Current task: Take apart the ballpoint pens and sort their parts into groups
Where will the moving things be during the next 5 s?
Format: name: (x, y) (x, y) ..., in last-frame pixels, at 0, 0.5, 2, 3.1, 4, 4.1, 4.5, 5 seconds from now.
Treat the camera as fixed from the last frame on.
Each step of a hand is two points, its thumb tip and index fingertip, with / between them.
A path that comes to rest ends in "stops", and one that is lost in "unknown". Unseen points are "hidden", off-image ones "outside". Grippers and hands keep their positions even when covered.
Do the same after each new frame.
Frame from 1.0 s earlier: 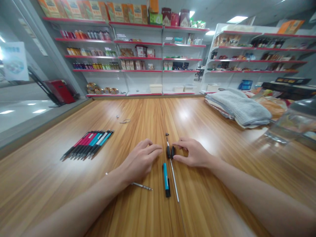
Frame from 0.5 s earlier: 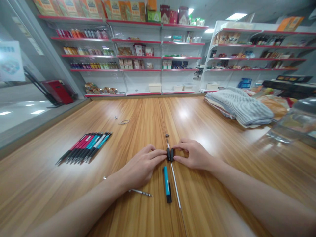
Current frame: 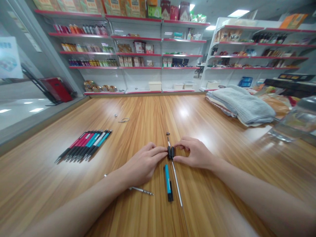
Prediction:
right hand: (176, 159)/(176, 149) (176, 159)/(174, 149) (182, 145)/(172, 140) (177, 161)/(174, 149) (174, 161)/(171, 147) (174, 162)/(172, 146) (174, 161)/(174, 148) (174, 148)/(174, 145)

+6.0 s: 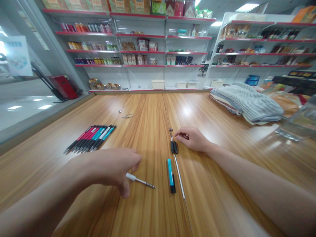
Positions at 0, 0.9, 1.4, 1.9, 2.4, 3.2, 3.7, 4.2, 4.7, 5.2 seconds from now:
white pen barrel: (130, 176) (153, 140) (154, 138) (155, 136) (156, 134) (165, 127) (168, 130) hidden hidden hidden
white ink refill: (143, 182) (160, 138) (167, 138) (167, 137) (163, 132) (169, 125) (173, 128) stops
left hand: (131, 190)/(135, 172) (150, 144)/(153, 145) (163, 140)/(159, 143) (159, 139)/(156, 143) (154, 136)/(152, 140) (163, 131)/(166, 129) (166, 133)/(168, 132) stops
right hand: (179, 138)/(176, 137) (177, 141)/(173, 133) (175, 138)/(173, 139) (176, 135)/(174, 137) (177, 133)/(174, 134) (176, 134)/(174, 130) (178, 135)/(176, 134) stops

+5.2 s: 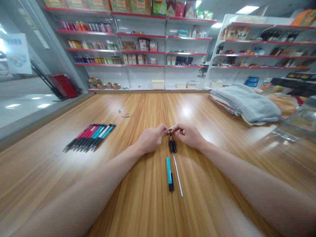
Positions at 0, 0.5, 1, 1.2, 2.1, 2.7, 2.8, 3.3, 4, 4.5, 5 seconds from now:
right hand: (178, 133)/(174, 133) (178, 130)/(175, 130) (177, 132)/(175, 127) (177, 132)/(175, 127) (178, 131)/(176, 125) (178, 132)/(176, 122) stops

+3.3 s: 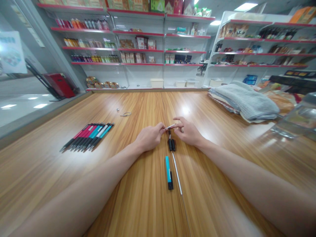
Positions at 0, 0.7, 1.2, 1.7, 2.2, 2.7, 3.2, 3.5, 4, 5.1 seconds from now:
white ink refill: (170, 126) (169, 126) (170, 127) (170, 127) (169, 127) (170, 127) (172, 130) (172, 129) (172, 129) (173, 132)
left hand: (164, 131)/(164, 131) (164, 130)/(164, 131) (165, 131)/(164, 131) (165, 131)/(164, 131) (164, 130)/(164, 131) (165, 131)/(167, 133) (166, 134)/(169, 136) stops
right hand: (177, 131)/(174, 121) (177, 132)/(173, 121) (176, 132)/(173, 121) (176, 132)/(172, 121) (177, 131)/(174, 121) (179, 130)/(175, 125) (178, 134)/(171, 128) (178, 135)/(171, 128) (178, 134)/(172, 129) (181, 138)/(176, 142)

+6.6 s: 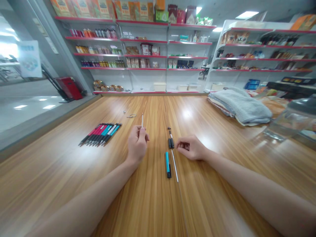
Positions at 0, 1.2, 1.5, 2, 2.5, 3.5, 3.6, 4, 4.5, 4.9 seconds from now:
white pen barrel: (142, 126) (152, 129) stops
white ink refill: (143, 120) (154, 123) stops
left hand: (145, 128)/(146, 131) (155, 131)/(155, 134) stops
right hand: (180, 151)/(177, 150) (175, 157)/(173, 162) (174, 157)/(172, 161) (178, 133)/(176, 133) (174, 136)/(171, 136) (173, 135)/(169, 137) (173, 135)/(169, 137) (174, 135)/(169, 136) (173, 136)/(168, 136) (175, 135)/(172, 135)

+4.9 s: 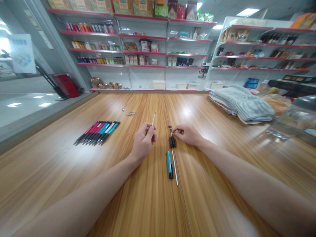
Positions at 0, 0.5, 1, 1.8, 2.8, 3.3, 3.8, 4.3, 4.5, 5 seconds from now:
white ink refill: (154, 119) (154, 119) (168, 132) (176, 126) (184, 166) (182, 169) (178, 169) stops
left hand: (156, 128)/(155, 131) (155, 127)/(155, 131) (164, 138)/(164, 142) (160, 135)/(161, 138) stops
right hand: (176, 133)/(173, 133) (176, 134)/(173, 134) (174, 136)/(171, 128) (184, 125)/(186, 128) (181, 155)/(184, 150) (178, 157)/(182, 151) (175, 158)/(180, 152) (177, 158)/(181, 151) stops

